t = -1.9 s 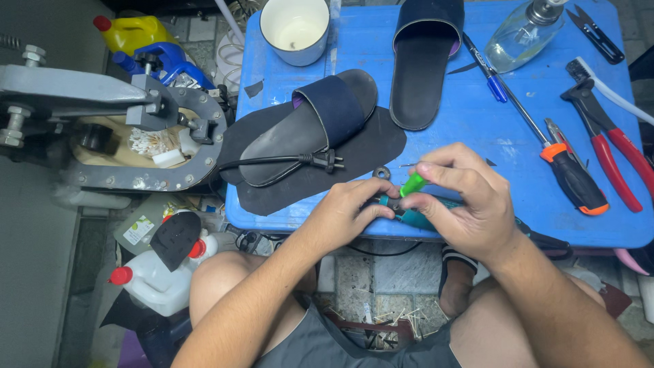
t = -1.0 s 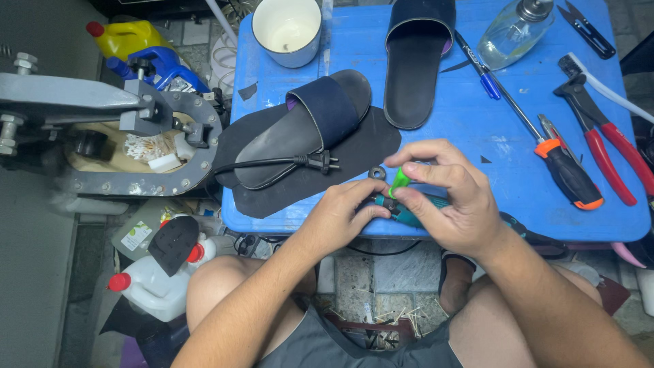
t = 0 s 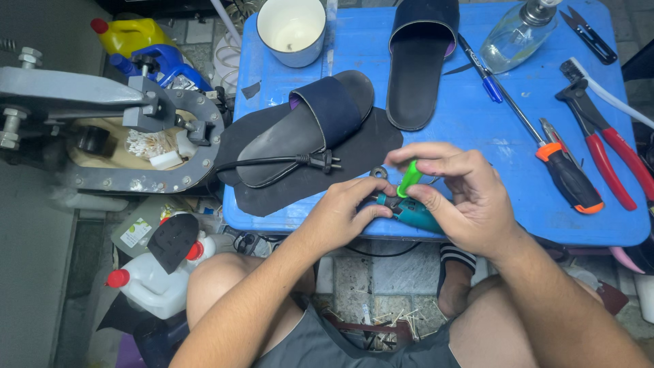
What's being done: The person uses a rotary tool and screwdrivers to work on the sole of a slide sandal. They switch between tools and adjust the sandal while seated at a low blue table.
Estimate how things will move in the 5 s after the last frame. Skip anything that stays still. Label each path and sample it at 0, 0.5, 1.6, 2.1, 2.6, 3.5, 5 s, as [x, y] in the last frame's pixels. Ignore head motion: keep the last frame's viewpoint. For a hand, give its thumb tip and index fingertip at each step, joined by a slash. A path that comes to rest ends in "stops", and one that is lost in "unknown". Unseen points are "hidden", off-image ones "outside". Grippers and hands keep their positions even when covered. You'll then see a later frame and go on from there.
small green screwdriver: [408, 181] [405, 183] [403, 191] [508, 180] [489, 185] hidden hidden
teal Makita rotary tool: [425, 217] [421, 216] [423, 214] [452, 222] [456, 226] [463, 242] [469, 240]
left hand: [390, 213]/[389, 191] [391, 214]/[389, 191] [389, 213]/[390, 186] [387, 213]/[388, 191] [395, 237]/[397, 192] [372, 206]/[394, 190] [413, 227]/[411, 202]
right hand: [416, 193]/[431, 172] [408, 198]/[423, 170] [404, 202]/[398, 170] [499, 173]/[537, 145] [461, 198]/[469, 181] [462, 266]/[467, 222] [463, 267]/[467, 219]

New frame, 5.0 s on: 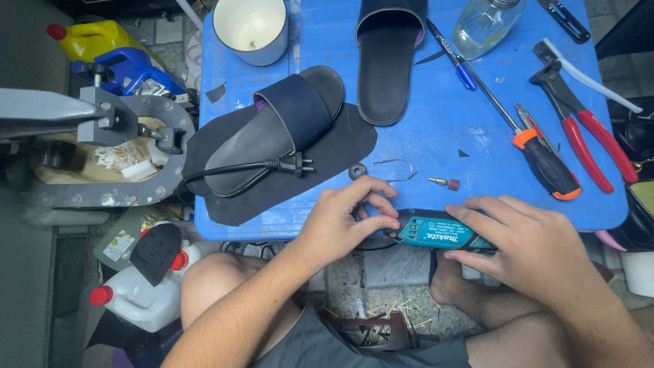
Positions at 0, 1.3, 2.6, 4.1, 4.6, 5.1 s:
small green screwdriver: hidden hidden [437, 191] [403, 199] [412, 191] [402, 198]
teal Makita rotary tool: [452, 232] [454, 224] [443, 222] [438, 216] stops
right hand: [448, 259]/[449, 210] [448, 252]/[450, 204] [443, 198]/[451, 174] [391, 206]/[409, 176] [397, 198]/[414, 177] [388, 205]/[404, 186]

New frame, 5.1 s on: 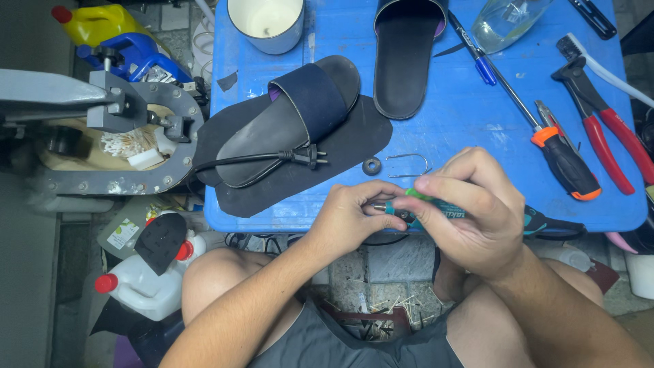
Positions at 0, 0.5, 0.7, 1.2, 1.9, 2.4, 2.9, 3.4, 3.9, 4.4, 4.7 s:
small green screwdriver: [415, 193] [410, 200] [411, 195] [416, 186] [427, 175] [434, 175] [427, 172] [478, 104] stops
teal Makita rotary tool: [454, 213] [441, 218] [441, 217] [439, 217] [438, 217] [446, 216] [435, 217] [467, 217] [473, 218] stops
large orange and black screwdriver: [546, 136] [546, 136] [546, 136] [546, 136] [546, 136] [546, 136] [546, 136] [546, 136] [547, 136] outside outside
right hand: [402, 200]/[421, 182] [438, 193]/[418, 190] [437, 183]/[421, 181] [424, 189]/[426, 168] [420, 187]/[440, 157] [433, 183]/[452, 162] [420, 183]/[431, 169] [437, 154]/[432, 139] [546, 179]/[574, 141] [631, 164]/[638, 136] [649, 188]/[635, 165]

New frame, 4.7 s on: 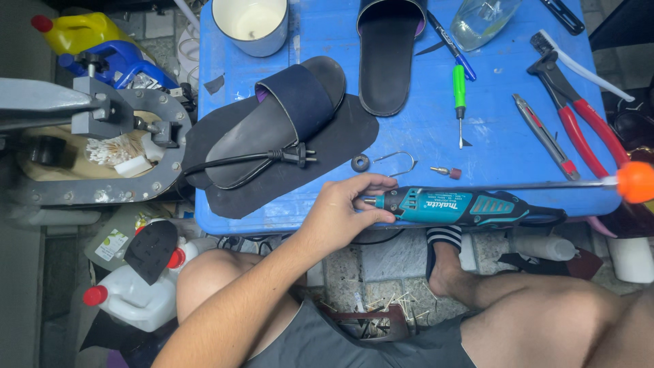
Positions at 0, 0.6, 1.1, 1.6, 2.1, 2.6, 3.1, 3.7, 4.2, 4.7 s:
teal Makita rotary tool: [460, 206] [460, 207] [461, 206] [458, 207] [458, 207] [447, 206] [433, 207] [431, 208] [427, 203] [478, 201]
large orange and black screwdriver: [634, 182] [549, 173] [485, 135] [447, 122] [442, 111] [453, 117] [451, 122] [442, 131] [432, 127] [422, 136]
right hand: [623, 174]/[609, 153] [630, 174]/[593, 165] [540, 119]/[547, 96] [477, 121]/[525, 14] [440, 129]/[419, 90] [423, 160]/[413, 154] [411, 166]/[423, 141] [408, 177]/[412, 166] [407, 176]/[401, 165] [395, 177]/[407, 159]

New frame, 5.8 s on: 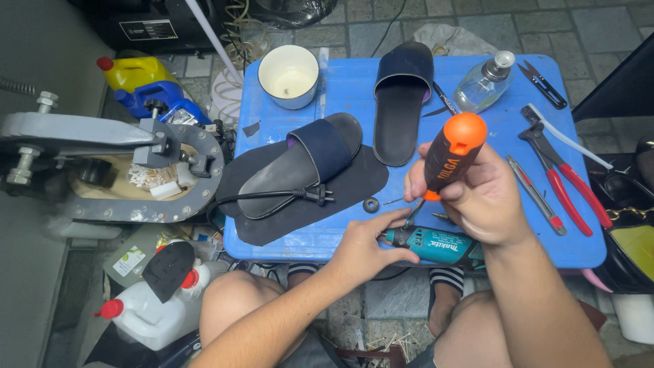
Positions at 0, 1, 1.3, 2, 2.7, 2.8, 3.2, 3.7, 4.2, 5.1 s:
teal Makita rotary tool: [455, 247] [455, 249] [445, 247] [456, 250] [457, 249] [457, 248] [455, 250] [454, 252] [452, 250] [335, 219]
large orange and black screwdriver: [435, 187] [429, 195] [437, 189] [440, 193] [446, 205] [444, 205] [426, 189] [450, 179] [474, 170] [497, 195]
left hand: [419, 261]/[408, 206] [419, 262]/[407, 205] [417, 260]/[404, 205] [413, 261]/[400, 207] [415, 261]/[399, 208] [414, 260]/[398, 208] [413, 262]/[399, 210] [415, 265]/[401, 211] [405, 262]/[386, 200] [347, 160]/[361, 145]
right hand: [449, 192]/[426, 152] [441, 191]/[424, 147] [423, 207]/[511, 132] [423, 184]/[433, 149] [438, 203]/[457, 164] [454, 202]/[476, 171] [454, 188]/[429, 141] [497, 177]/[464, 138] [507, 151]/[559, 111] [552, 214]/[563, 184]

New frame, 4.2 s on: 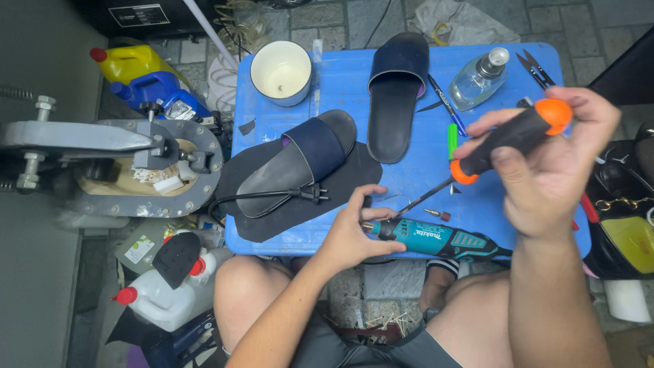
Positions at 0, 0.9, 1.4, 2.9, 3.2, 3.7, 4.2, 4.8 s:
teal Makita rotary tool: [446, 240] [332, 213] [330, 226] stops
large orange and black screwdriver: [465, 170] [492, 186] [483, 202] [479, 213] [480, 211] [476, 205] stops
left hand: [401, 252]/[382, 191] [342, 156]/[357, 139] [362, 196]/[359, 145] [357, 197]/[365, 151] [356, 196]/[365, 152] [358, 194]/[363, 150] [359, 194]/[361, 151] [362, 195]/[367, 152]
right hand: [497, 153]/[551, 112] [544, 206]/[557, 176] [521, 222]/[546, 212] [529, 242]/[521, 237] [527, 241]/[524, 232] [527, 232]/[540, 210] [517, 225]/[511, 203] [522, 227]/[524, 212]

